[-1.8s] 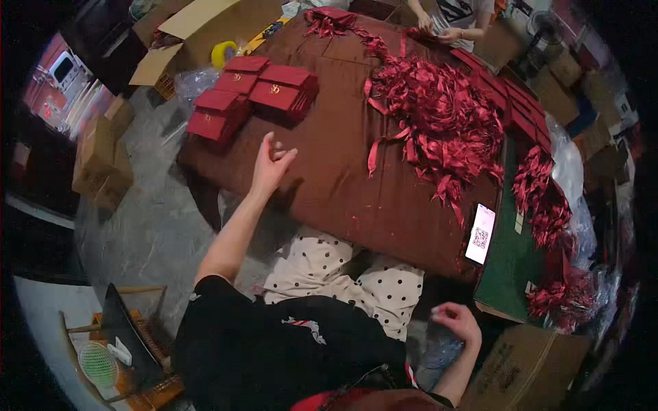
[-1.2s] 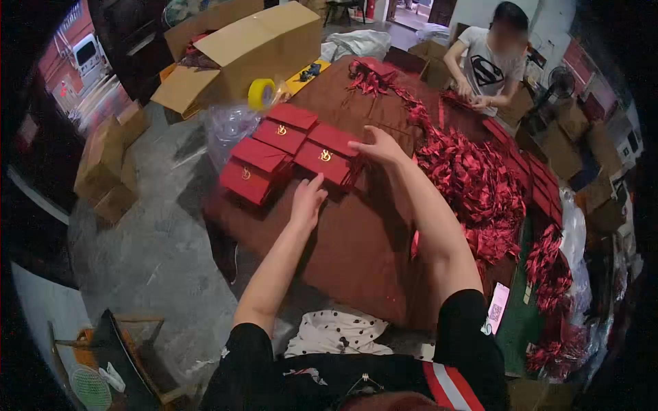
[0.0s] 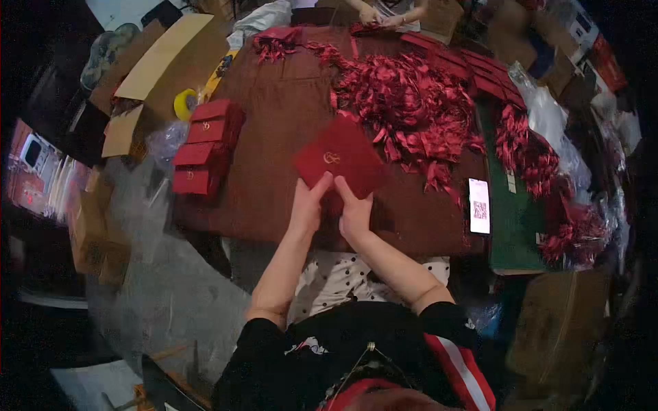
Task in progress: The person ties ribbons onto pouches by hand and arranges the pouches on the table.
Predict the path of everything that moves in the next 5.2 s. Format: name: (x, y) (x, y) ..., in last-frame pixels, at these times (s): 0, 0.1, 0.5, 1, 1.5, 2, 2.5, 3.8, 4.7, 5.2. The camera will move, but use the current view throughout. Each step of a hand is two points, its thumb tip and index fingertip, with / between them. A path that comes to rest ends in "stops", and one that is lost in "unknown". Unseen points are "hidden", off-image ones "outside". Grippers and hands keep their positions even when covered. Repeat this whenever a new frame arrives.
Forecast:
stack of red pouches: (339, 162) (343, 175) (317, 185) (346, 194) (323, 186) stops
red pouch with gold logo: hidden hidden hidden hidden hidden hidden (399, 211) (407, 239) (412, 241) (420, 251)
red satin ribbon: (358, 163) (358, 163) (358, 163) (358, 163) (358, 163) (363, 159) hidden hidden (400, 213) (404, 227)
left hand: (324, 171)/(309, 161) (329, 178)/(317, 164) (317, 178)/(317, 151) (347, 168)/(356, 142) (350, 196)/(347, 171) (324, 195)/(332, 180) (377, 207)/(369, 194) (400, 221)/(400, 200) (396, 221)/(402, 215) (404, 232)/(407, 223)
right hand: (339, 179)/(356, 165) (334, 199)/(348, 180) (410, 263)/(412, 244) (555, 356)/(535, 350) (555, 338)/(533, 337) (370, 189)/(363, 182) (425, 221)/(425, 216) (408, 213)/(412, 210) (408, 224)/(413, 218) (415, 233)/(418, 228)

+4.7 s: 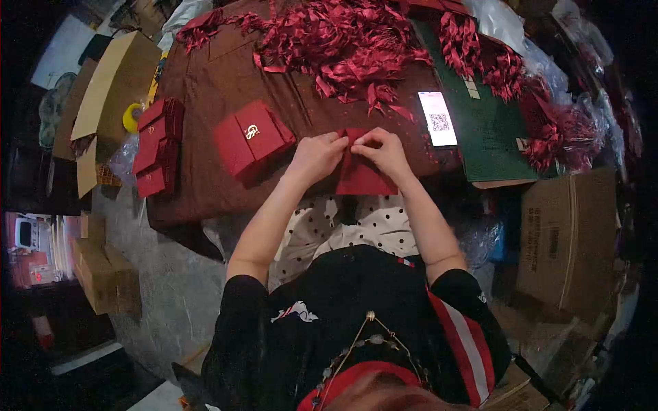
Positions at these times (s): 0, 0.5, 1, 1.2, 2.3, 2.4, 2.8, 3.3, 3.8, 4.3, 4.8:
red pouch with gold logo: (363, 169) (374, 177) (372, 178) (364, 163) (360, 151) (357, 148) (351, 141) (351, 144) (343, 154) (352, 144) (353, 143)
red satin ribbon: (347, 144) (354, 156) (353, 149) (363, 139) (357, 139) (355, 136) (363, 144) (354, 131) (320, 111) (369, 145) (368, 111)
left hand: (338, 152)/(343, 144) (349, 160)/(349, 150) (350, 156)/(350, 148) (342, 146)/(344, 140) (348, 164)/(326, 151) (345, 160)/(324, 150) (338, 153)/(316, 143) stops
right hand: (354, 151)/(359, 145) (362, 159)/(366, 153) (358, 154)/(360, 146) (365, 164)/(379, 137) (395, 160)/(398, 146) (393, 153)/(397, 143) (388, 160)/(384, 151) (359, 120)/(364, 111) (314, 108)/(325, 99) (406, 143)/(409, 133) (419, 102)/(413, 95)

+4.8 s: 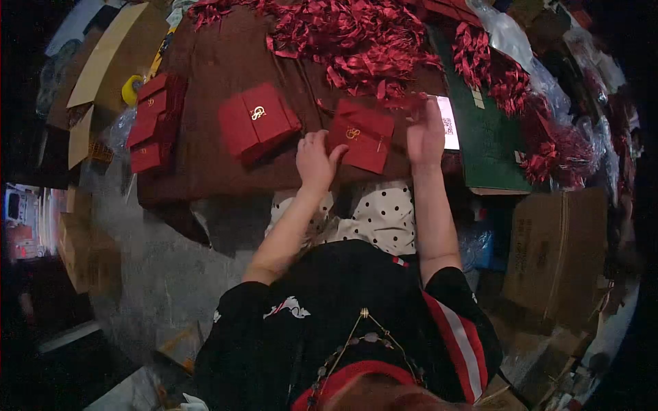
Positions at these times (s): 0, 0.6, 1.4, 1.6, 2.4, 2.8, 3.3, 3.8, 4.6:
red pouch with gold logo: (360, 136) (369, 136) (371, 132) (372, 133) (366, 134) (372, 132) (372, 132) (373, 131) (363, 133)
red satin ribbon: (380, 106) (340, 125) (343, 123) (344, 126) (354, 123) (349, 123) (349, 124) (353, 123) (347, 126)
left hand: (344, 146)/(325, 133) (336, 150)/(328, 139) (343, 156)/(337, 141) (343, 156)/(338, 142) (342, 152)/(332, 142) (339, 151)/(331, 142) (342, 153)/(338, 143) (344, 155)/(340, 145) (335, 149)/(333, 146)
right hand: (432, 103)/(427, 96) (346, 140)/(347, 122) (347, 147)/(345, 130) (348, 147)/(349, 131) (353, 143)/(358, 130) (350, 145)/(353, 134) (351, 144)/(353, 135) (350, 148)/(351, 138) (361, 157)/(386, 119)

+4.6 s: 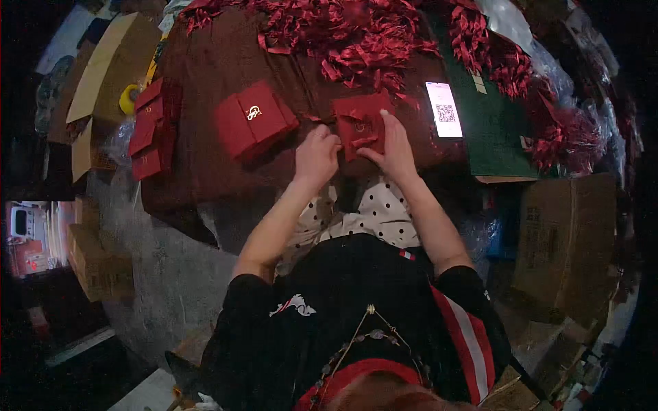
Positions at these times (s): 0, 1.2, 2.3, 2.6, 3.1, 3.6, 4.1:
red pouch with gold logo: (361, 125) (362, 154) (354, 146) (352, 146) (344, 146) (346, 152) (356, 156)
red satin ribbon: (344, 119) (326, 139) (321, 133) stops
red satin ribbon: hidden hidden (376, 85) (368, 104) stops
left hand: (333, 144)/(332, 141) (336, 181)/(352, 165) (341, 114)/(339, 98) (349, 150)/(319, 126) (330, 140)/(318, 122) (338, 146)/(327, 122) (342, 148)/(339, 125)
right hand: (361, 150)/(384, 110) (321, 123)/(327, 118) (390, 106)/(390, 98) (382, 123)/(382, 115) (340, 131)/(343, 125) (340, 131)/(343, 125) (346, 131)/(349, 126)

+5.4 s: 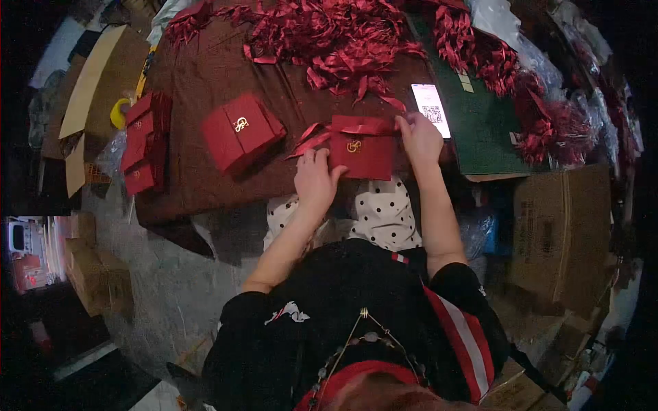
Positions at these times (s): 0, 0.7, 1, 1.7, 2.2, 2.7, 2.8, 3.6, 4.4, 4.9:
red pouch with gold logo: (362, 147) (359, 135) (359, 134) (359, 135) (355, 136) (355, 136) (354, 135) (354, 135) (353, 137) (355, 147)
red satin ribbon: (360, 129) (339, 127) (338, 128) (336, 129) (333, 132) (332, 131) (333, 132) (332, 131) (331, 131) (313, 172)
left hand: (344, 167)/(325, 152) (332, 156)/(319, 148) (326, 154)/(321, 148) (326, 160)/(321, 149) (326, 158)/(320, 149) (327, 158)/(321, 149) (327, 159)/(321, 149) (326, 160)/(320, 149) (317, 157)/(319, 151) (283, 178)/(281, 170)
right hand: (399, 119)/(411, 118) (340, 155)/(340, 148) (336, 154)/(338, 151) (333, 153)/(336, 150) (338, 154)/(338, 149) (335, 156)/(336, 152) (335, 157)/(336, 153) (332, 156)/(337, 147) (339, 161)/(349, 141) (365, 183)/(346, 156)

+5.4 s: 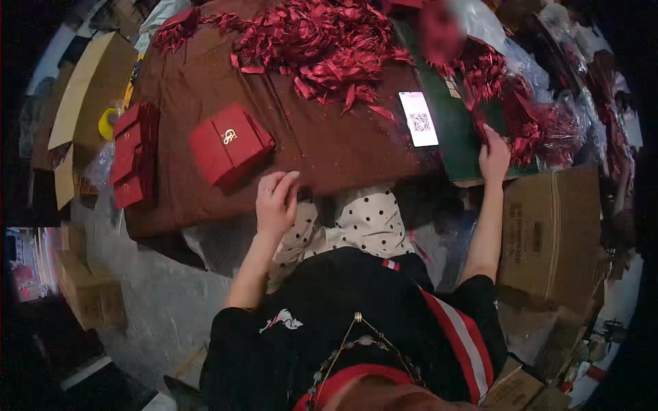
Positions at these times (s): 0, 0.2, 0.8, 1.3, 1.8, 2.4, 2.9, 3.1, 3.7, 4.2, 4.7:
red pouch with gold logo: hidden hidden (237, 143) (304, 148) (320, 146) (323, 151) (320, 169) (321, 171) (328, 172) (335, 168) (341, 165)
red satin ribbon: (474, 106) (459, 102) (449, 120) stops
red satin ribbon: (481, 113) (470, 101) (469, 107) stops
red satin ribbon: hidden hidden (346, 101) (364, 116) (343, 124) (340, 119) (336, 118) (335, 118) (336, 119) (337, 123) (324, 143)
left hand: (293, 187)/(294, 174) (269, 178)/(269, 164) (241, 178)/(241, 159) (297, 177)/(287, 160) (314, 183)/(294, 185) (310, 152)/(294, 134) (308, 162)/(295, 140) (308, 164)/(296, 142) (312, 168)/(303, 146) (314, 152)/(310, 140) (272, 155)/(269, 152)
right hand: (483, 144)/(487, 122) (446, 131)/(448, 111) (342, 135)/(340, 129) (374, 155)/(369, 150) (341, 154)/(343, 149) (327, 142)/(330, 137) (315, 146)/(316, 140) (314, 149)/(315, 143) (314, 149)/(316, 144) (324, 145)/(325, 141) (335, 149)/(345, 131)

